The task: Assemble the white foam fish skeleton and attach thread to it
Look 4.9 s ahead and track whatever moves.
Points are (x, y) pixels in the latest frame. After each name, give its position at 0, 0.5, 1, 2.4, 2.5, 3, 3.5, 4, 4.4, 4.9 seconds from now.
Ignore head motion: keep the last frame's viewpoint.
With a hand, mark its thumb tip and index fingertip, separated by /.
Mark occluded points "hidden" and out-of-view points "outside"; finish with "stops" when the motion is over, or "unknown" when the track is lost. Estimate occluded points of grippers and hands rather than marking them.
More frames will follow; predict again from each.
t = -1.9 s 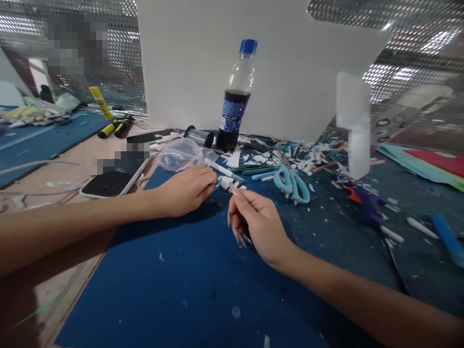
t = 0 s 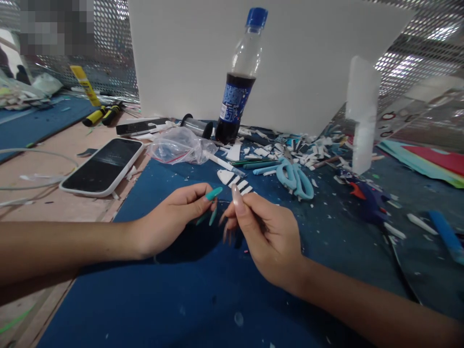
thin clear beading thread: (227, 202) (226, 201) (225, 201) (219, 201) (221, 196) hidden hidden hidden (215, 193) (215, 196)
left hand: (218, 194)/(214, 208) (218, 195)/(213, 210) (218, 195)/(212, 210) (207, 190)/(199, 204) (208, 188)/(197, 202) (215, 190)/(208, 189) (214, 192)/(208, 194) (198, 165)/(191, 185) (209, 175)/(199, 200) (216, 181)/(201, 205)
right hand: (237, 201)/(229, 222) (234, 201)/(226, 220) (234, 202)/(228, 222) (218, 205)/(229, 218) (224, 195)/(231, 215) (238, 180)/(241, 202) (238, 180)/(242, 203) (230, 185)/(236, 208) (223, 193)/(234, 220) (224, 195)/(241, 222)

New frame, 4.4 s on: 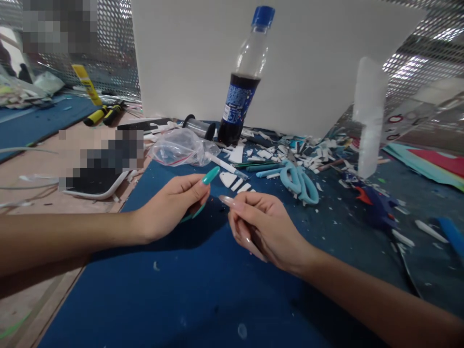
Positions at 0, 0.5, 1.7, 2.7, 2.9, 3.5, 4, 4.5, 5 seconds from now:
left hand: (212, 179)/(201, 205) (219, 185)/(203, 210) (222, 187)/(206, 212) (222, 188)/(206, 211) (222, 192)/(204, 212) (202, 173)/(192, 195) (205, 176)/(193, 199) (198, 171)/(186, 195) (200, 171)/(190, 197)
right hand: (227, 198)/(238, 227) (227, 201)/(245, 230) (225, 199)/(243, 229) (226, 198)/(241, 228) (226, 197)/(239, 226) (225, 196)/(228, 221) (252, 176)/(232, 217) (227, 198)/(238, 231) (232, 194)/(223, 220)

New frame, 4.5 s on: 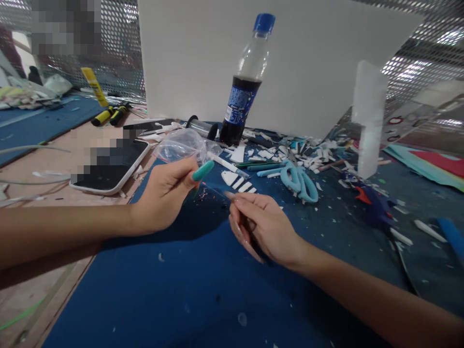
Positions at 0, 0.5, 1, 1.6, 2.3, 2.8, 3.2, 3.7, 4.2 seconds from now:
thin clear beading thread: (216, 191) (217, 191) (224, 192) (225, 191) (226, 191) (226, 196) (229, 204) hidden hidden
left hand: (202, 168)/(191, 191) (204, 168)/(194, 192) (214, 181)/(197, 199) (217, 183)/(202, 202) (216, 184)/(203, 203) (218, 187)/(203, 206) (217, 197)/(204, 210) (209, 178)/(201, 176) (210, 179)/(203, 184)
right hand: (230, 194)/(240, 224) (234, 190)/(225, 215) (244, 192)/(219, 213) (236, 185)/(233, 211) (241, 183)/(236, 209) (239, 184)/(234, 209) (232, 190)/(235, 214) (240, 180)/(238, 201) (237, 184)/(244, 211)

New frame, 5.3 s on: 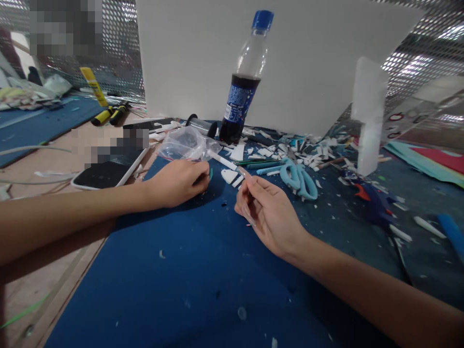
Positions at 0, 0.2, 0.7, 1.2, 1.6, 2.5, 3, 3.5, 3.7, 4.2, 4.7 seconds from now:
thin clear beading thread: hidden hidden (241, 209) (233, 199) (239, 207) hidden hidden hidden hidden hidden hidden
left hand: (205, 179)/(200, 183) (209, 178)/(204, 185) (231, 199)/(217, 222) (222, 190)/(214, 204) (231, 213)/(222, 226) (226, 238)/(227, 248) (222, 226)/(228, 236) (210, 181)/(209, 194) (200, 161)/(199, 176) (204, 178)/(202, 184) (208, 191)/(199, 188)
right hand: (245, 174)/(245, 193) (244, 176)/(244, 197) (256, 183)/(251, 208) (252, 180)/(248, 197) (246, 189)/(253, 211) (240, 206)/(235, 204) (224, 213)/(239, 234) (233, 179)/(244, 209) (234, 181)/(243, 210) (236, 183)/(243, 207) (236, 185)/(248, 210)

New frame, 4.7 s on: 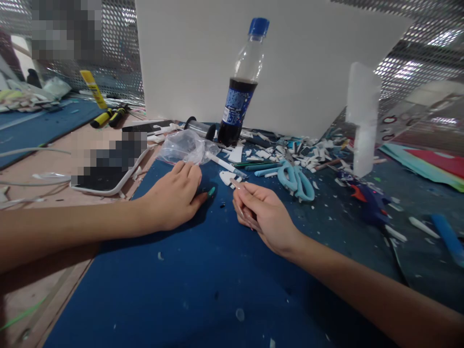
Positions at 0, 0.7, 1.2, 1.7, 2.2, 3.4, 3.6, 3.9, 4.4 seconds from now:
left hand: (206, 192)/(197, 189) (212, 211)/(212, 212) (228, 195)/(216, 214) (224, 192)/(214, 208) (226, 197)/(221, 212) stops
right hand: (233, 186)/(245, 211) (233, 183)/(246, 210) (237, 187)/(247, 219) (229, 193)/(241, 227) stops

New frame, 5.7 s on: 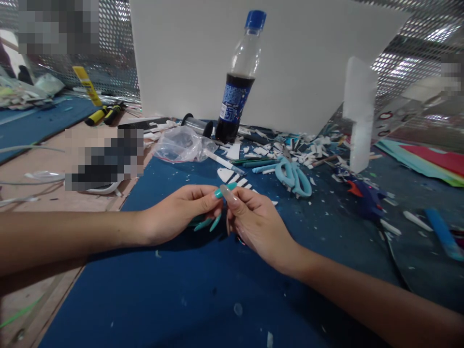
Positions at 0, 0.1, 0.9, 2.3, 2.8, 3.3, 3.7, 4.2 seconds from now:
left hand: (228, 193)/(214, 215) (226, 192)/(215, 213) (203, 172)/(194, 191) (200, 174)/(195, 183) (201, 184)/(191, 181) (201, 181)/(189, 178) (201, 182)/(194, 182) (207, 185)/(191, 185)
right hand: (226, 189)/(233, 216) (228, 188)/(233, 217) (228, 184)/(234, 216) (233, 182)/(233, 202) stops

